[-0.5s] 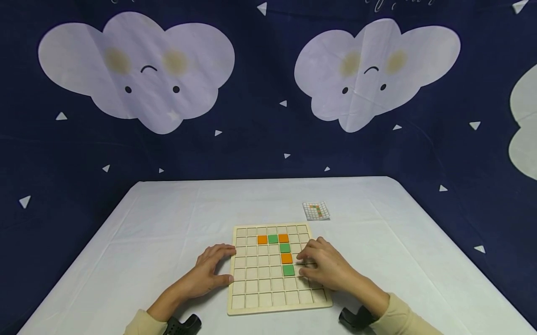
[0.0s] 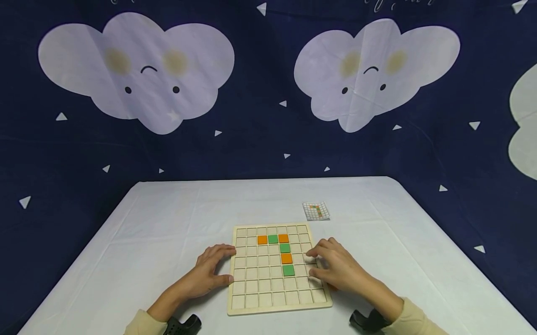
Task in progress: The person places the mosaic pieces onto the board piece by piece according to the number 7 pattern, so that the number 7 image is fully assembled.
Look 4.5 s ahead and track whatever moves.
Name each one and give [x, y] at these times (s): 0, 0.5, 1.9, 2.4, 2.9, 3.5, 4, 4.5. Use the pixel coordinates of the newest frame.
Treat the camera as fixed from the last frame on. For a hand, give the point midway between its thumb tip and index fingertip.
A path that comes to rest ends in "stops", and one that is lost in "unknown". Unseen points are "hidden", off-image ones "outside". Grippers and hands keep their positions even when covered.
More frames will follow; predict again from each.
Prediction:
orange square mosaic tile: hidden hidden [334, 284] [335, 285] [335, 286] [331, 278] [321, 272] [311, 270]
right hand: [309, 265] [319, 270] [334, 287] [337, 287] [338, 288] [336, 281] [326, 274] [315, 273]

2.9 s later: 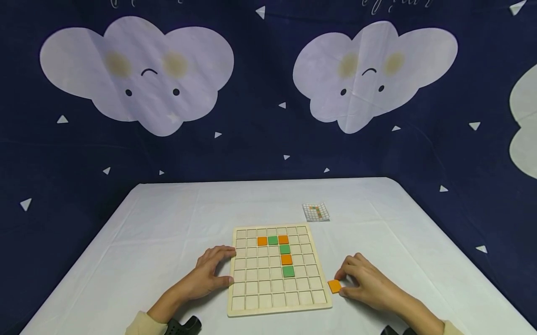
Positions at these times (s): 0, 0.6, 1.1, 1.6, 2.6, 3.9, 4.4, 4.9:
orange square mosaic tile: [335, 287] [331, 279] [321, 273] [311, 271] [296, 278] [290, 283] stops
right hand: [338, 288] [335, 282] [325, 275] [315, 273] [300, 281] [294, 285] [294, 286] unknown

